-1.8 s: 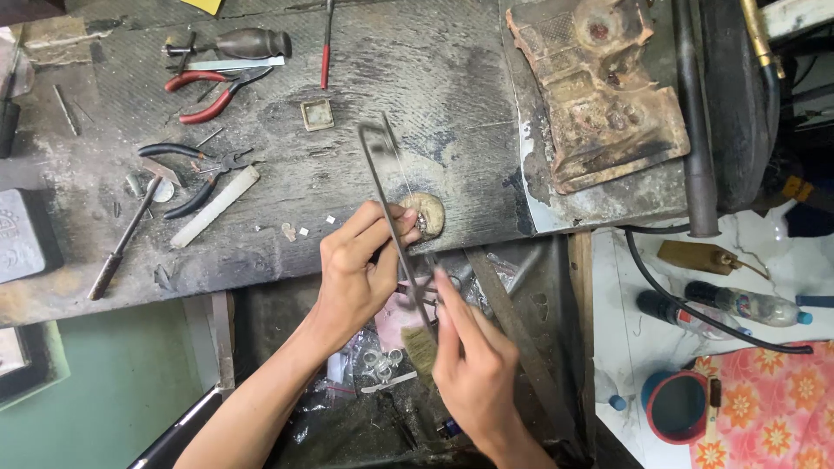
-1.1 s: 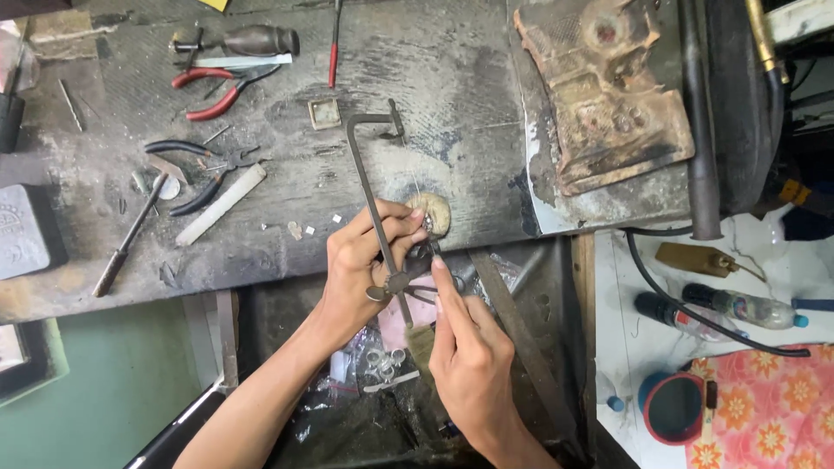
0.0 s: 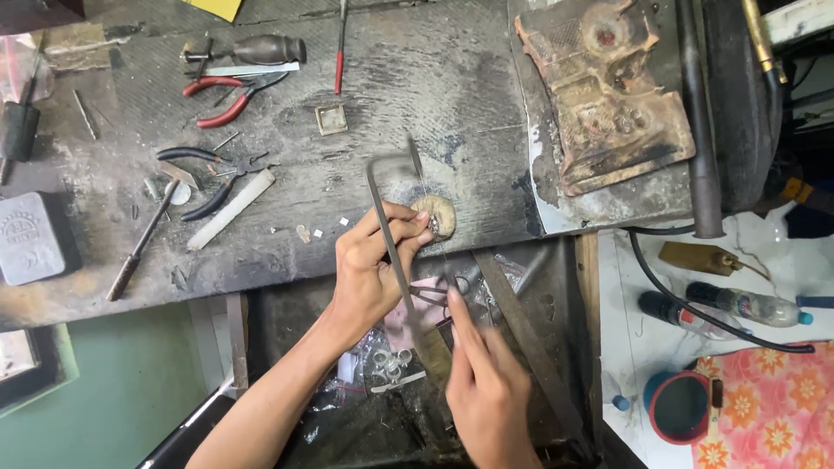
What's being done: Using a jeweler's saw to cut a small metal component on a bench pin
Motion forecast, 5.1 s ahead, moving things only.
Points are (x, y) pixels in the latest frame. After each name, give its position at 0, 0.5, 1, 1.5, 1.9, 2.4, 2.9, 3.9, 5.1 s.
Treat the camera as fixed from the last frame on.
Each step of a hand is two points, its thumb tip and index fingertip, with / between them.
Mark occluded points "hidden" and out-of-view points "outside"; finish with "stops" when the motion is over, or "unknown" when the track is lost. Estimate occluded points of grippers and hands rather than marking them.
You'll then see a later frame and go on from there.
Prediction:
jeweler's saw: (403, 284) (398, 268) (405, 290) (396, 259) (390, 248) (409, 301) (394, 250) (481, 245) (485, 283)
right hand: (459, 329)/(453, 296) (456, 320)/(450, 286) (457, 333)/(455, 300) (455, 317)/(449, 281) (451, 307)/(446, 271) (457, 339)/(456, 307) (448, 308)/(447, 273) (466, 323)/(460, 291) (464, 342)/(460, 312)

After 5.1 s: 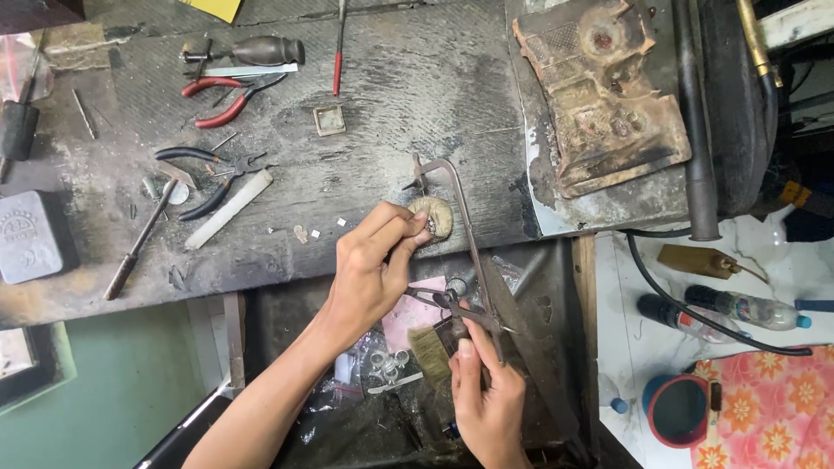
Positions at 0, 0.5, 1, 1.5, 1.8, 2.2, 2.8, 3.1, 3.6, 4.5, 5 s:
jeweler's saw: (482, 284) (474, 239) (470, 249) (476, 286) (437, 258) (416, 274) (394, 273) (394, 274) (404, 250) (465, 264) (491, 252)
right hand: (461, 343)/(458, 312) (461, 313)/(456, 282) (459, 325)/(459, 293) (462, 346)/(460, 312) (458, 318)/(462, 283) (445, 323)/(449, 291) (443, 320)/(447, 288) (441, 318)/(444, 285) (444, 311)/(444, 278) (453, 325)/(443, 306) (459, 324)/(441, 306)

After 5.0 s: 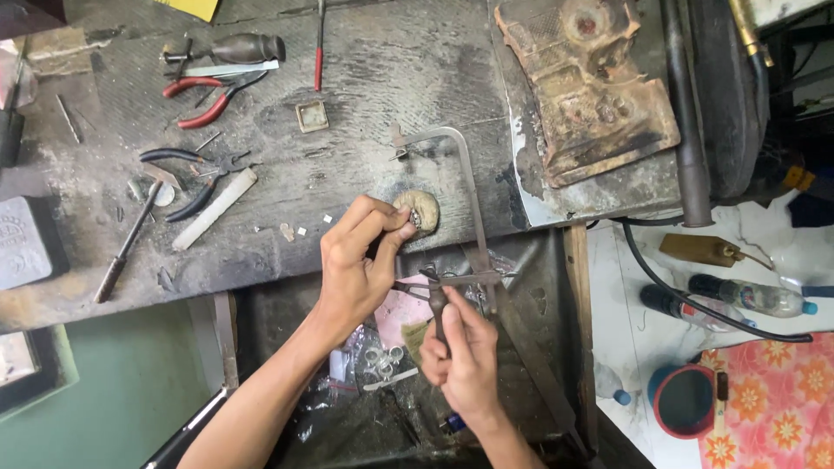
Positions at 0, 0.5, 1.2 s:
jeweler's saw: (478, 248) (427, 260) (491, 247)
right hand: (448, 321)/(430, 303) (435, 329)/(442, 296) (493, 307)/(501, 272)

